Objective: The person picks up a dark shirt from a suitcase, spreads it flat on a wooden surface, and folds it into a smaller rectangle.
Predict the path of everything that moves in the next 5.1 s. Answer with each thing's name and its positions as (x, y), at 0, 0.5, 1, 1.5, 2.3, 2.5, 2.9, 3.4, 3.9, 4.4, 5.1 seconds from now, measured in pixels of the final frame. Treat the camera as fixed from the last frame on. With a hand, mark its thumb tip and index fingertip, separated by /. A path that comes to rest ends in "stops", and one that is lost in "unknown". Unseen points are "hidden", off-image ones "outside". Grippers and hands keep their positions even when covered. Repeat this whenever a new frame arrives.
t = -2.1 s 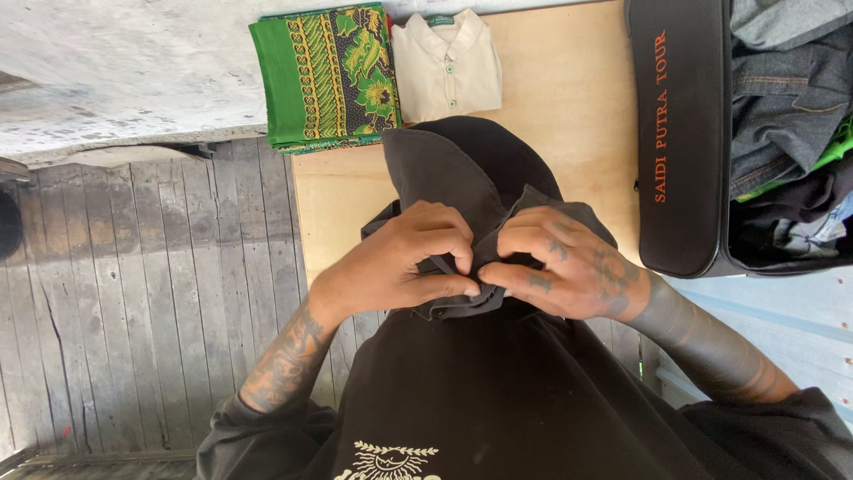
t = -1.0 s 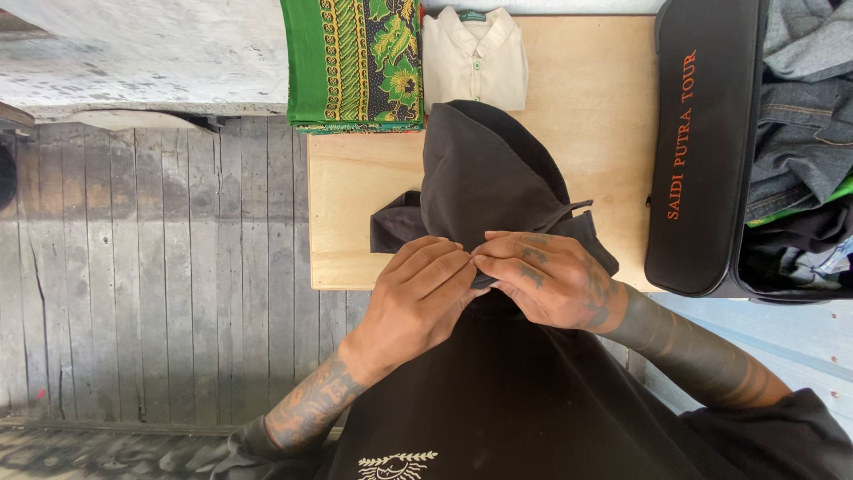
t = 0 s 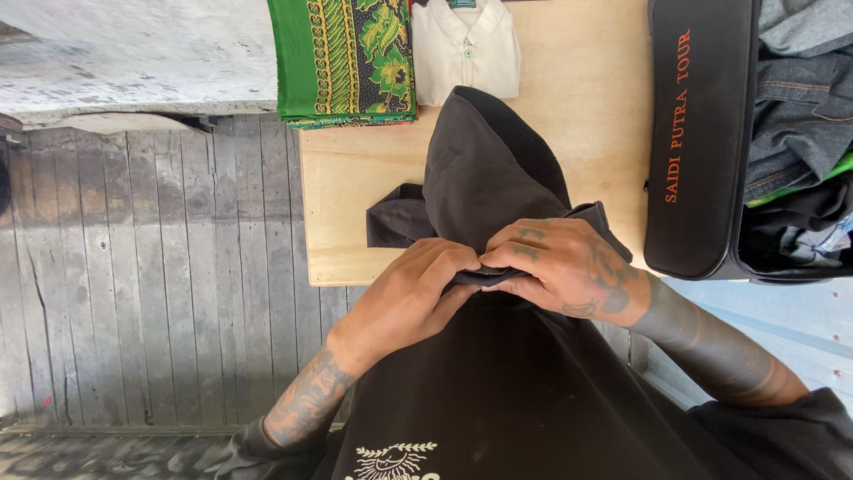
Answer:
dark long-sleeved shirt: (493, 191) (485, 190) (491, 188) (498, 204) (528, 203) (526, 194) (512, 189) (509, 185) (508, 179) (495, 190) (491, 192)
left hand: (473, 293)/(471, 260) (497, 301)/(485, 253) (485, 280)/(479, 231) (483, 272)/(471, 259) (498, 200)/(508, 171) (515, 220)/(536, 197) (509, 228)/(530, 206) (510, 236)/(530, 221) (515, 256)/(529, 218) (519, 262)/(527, 227) (494, 244)/(510, 230)
right hand: (492, 290)/(488, 259) (491, 282)/(494, 266) (500, 270)/(492, 241) (560, 249)/(562, 239) (569, 245)/(578, 248) (561, 226)/(569, 226) (566, 230)/(570, 235) (564, 233)/(567, 234) (565, 232)/(566, 236) (548, 236)/(550, 241) (523, 255)/(509, 217)

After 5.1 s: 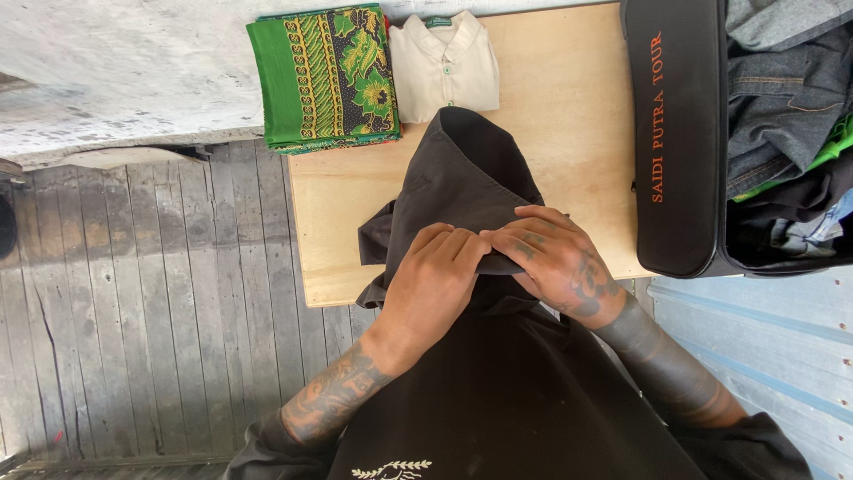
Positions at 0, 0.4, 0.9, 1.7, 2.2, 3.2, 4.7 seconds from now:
dark long-sleeved shirt: (467, 207) (462, 209) (460, 210) (490, 204) (502, 194) (437, 210) outside
left hand: (471, 256)/(485, 242) (461, 275)/(480, 247) (473, 273)/(484, 243) (441, 258)/(426, 201) (486, 152)/(482, 159) (428, 7)/outside outside
right hand: (503, 265)/(485, 230) (510, 272)/(488, 240) (502, 261)/(489, 250) (590, 127)/(595, 96) (507, 260)/(518, 210) (502, 272)/(482, 201) unknown

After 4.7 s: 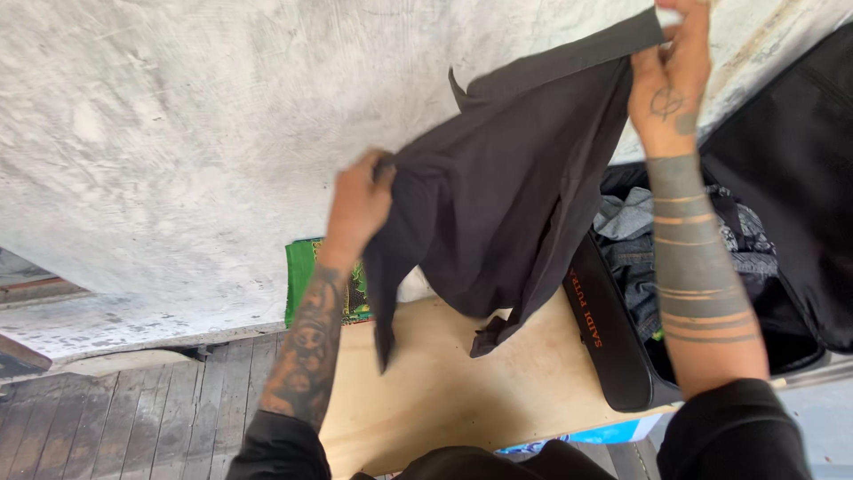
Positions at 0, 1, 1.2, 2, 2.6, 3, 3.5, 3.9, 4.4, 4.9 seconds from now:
dark long-sleeved shirt: (504, 187) (505, 177) (510, 177) (490, 208) (453, 201) (470, 194) (444, 213) (446, 254) (431, 267) (431, 267)
left hand: (392, 163)/(390, 147) (261, 124)/(261, 129) (294, 134)/(260, 106) (292, 167)/(286, 166) (242, 142)/(221, 146) (246, 146)/(238, 129) (198, 210)/(154, 223) (248, 227)/(216, 233) (398, 233)/(398, 216) (499, 287)/(506, 276)
right hand: (643, 38)/(661, 24) (676, 89)/(673, 80) (677, 85)/(674, 81) (683, 73)/(670, 81) (631, 110)/(629, 114) (623, 97)/(621, 90) (613, 104)/(619, 102) (588, 133)/(599, 136) (481, 200)/(484, 191) (521, 338)/(530, 333)

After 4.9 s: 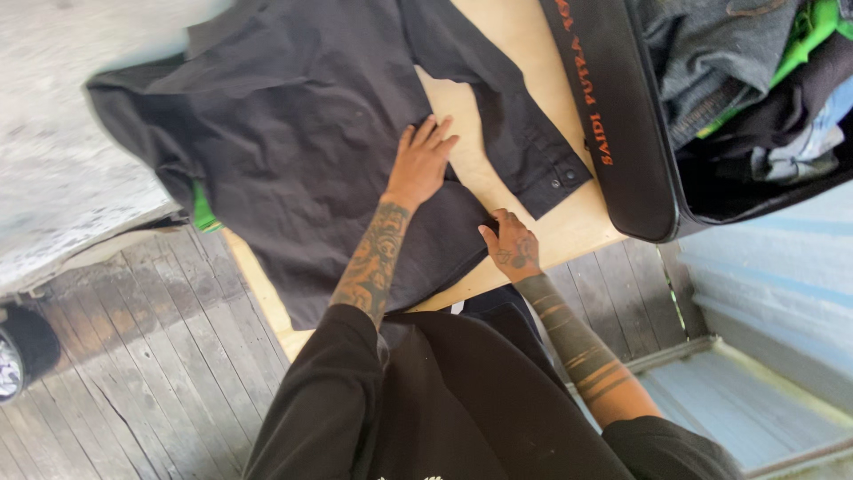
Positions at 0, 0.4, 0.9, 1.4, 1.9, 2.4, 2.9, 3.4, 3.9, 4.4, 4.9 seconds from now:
dark long-sleeved shirt: (333, 147) (327, 120) (311, 149) (315, 161) (310, 174) (307, 166) (308, 156) (311, 157) (312, 157) (315, 137) (327, 145)
left hand: (444, 156)/(453, 135) (442, 136)/(443, 107) (432, 200)/(425, 167) (272, 306)/(240, 310) (262, 320)/(270, 318) (282, 324)/(282, 328) (315, 265)/(282, 250) (292, 274)/(268, 261) (284, 294)/(265, 281) (288, 318)/(274, 305) (286, 294)/(271, 281)
right hand: (482, 226)/(495, 215) (503, 228)/(509, 229) (462, 216)/(473, 182) (452, 205)/(463, 190) (437, 206)/(441, 203) (461, 225)/(478, 228) (360, 239)/(350, 196) (338, 260)/(312, 229) (313, 288)/(286, 267) (291, 279)/(283, 269) (300, 275)/(276, 254)

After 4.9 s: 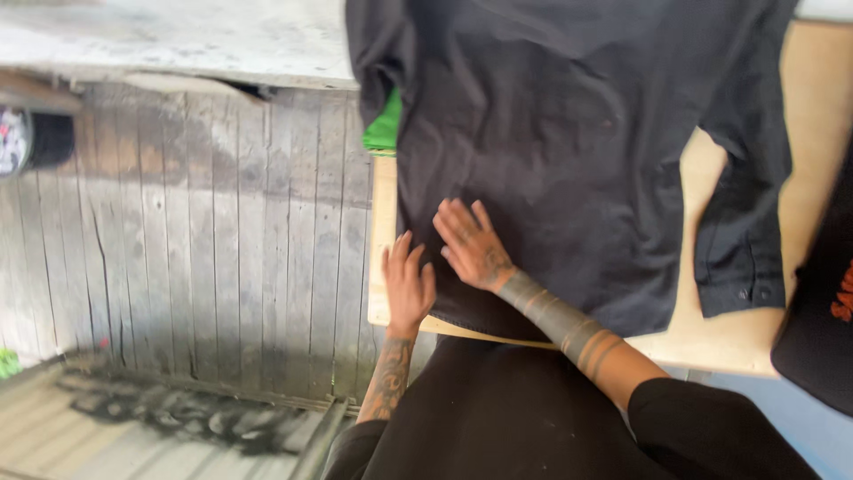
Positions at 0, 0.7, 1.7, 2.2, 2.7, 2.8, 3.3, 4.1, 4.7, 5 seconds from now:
dark long-sleeved shirt: (546, 140) (546, 156) (547, 164) (541, 165) (555, 176) (552, 168) (549, 204) (544, 206) (553, 192) (605, 173)
left hand: (425, 268)/(416, 247) (490, 249)/(483, 213) (511, 224)/(484, 195) (502, 225)/(479, 195) (449, 269)/(410, 250) (438, 274)/(403, 253) (428, 321)/(423, 310) (423, 346)/(405, 339) (643, 147)/(654, 91) (678, 101)/(692, 51)
right hand: (446, 255)/(438, 224) (626, 275)/(667, 254) (617, 96)/(641, 49) (640, 127)/(672, 92) (655, 284)/(701, 263) (656, 284)/(682, 272) (676, 336)/(676, 324) (638, 367)/(654, 376) (768, 214)/(820, 178) outside

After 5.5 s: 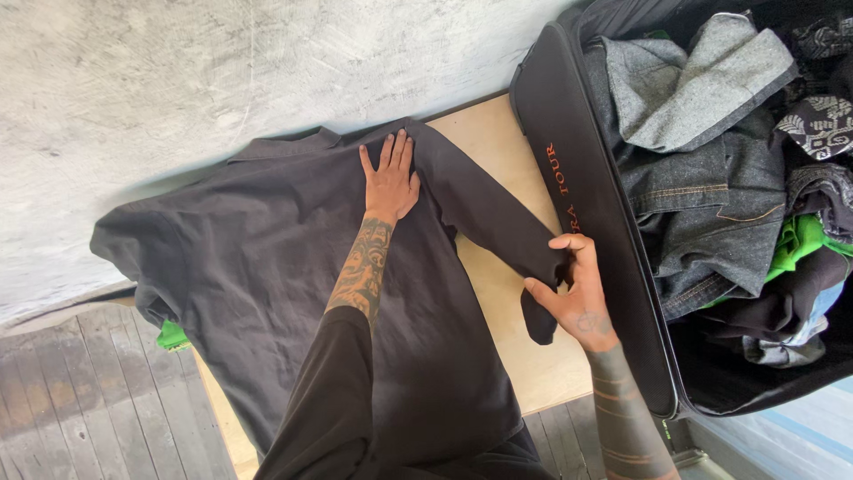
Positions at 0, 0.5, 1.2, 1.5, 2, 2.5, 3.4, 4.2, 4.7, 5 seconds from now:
dark long-sleeved shirt: (340, 293) (332, 300) (323, 305) (322, 316) (318, 313) (332, 283) (338, 276) (316, 311) stops
left hand: (415, 175)/(407, 138) (414, 168)/(406, 132) (399, 156)/(395, 136) (377, 147)/(375, 141) (372, 153)/(364, 127) (392, 181)/(408, 138) (373, 126)/(379, 116) (268, 170)/(281, 167) (372, 301)/(346, 269) (428, 305)/(398, 276)
right hand: (530, 281)/(552, 241) (531, 327)/(547, 324) (540, 415)/(550, 380) outside/(391, 473) (516, 433)/(513, 403) (491, 363)/(514, 342) (479, 364)/(489, 357) (441, 413)/(429, 399) (488, 365)/(493, 358) (466, 342)/(480, 321)

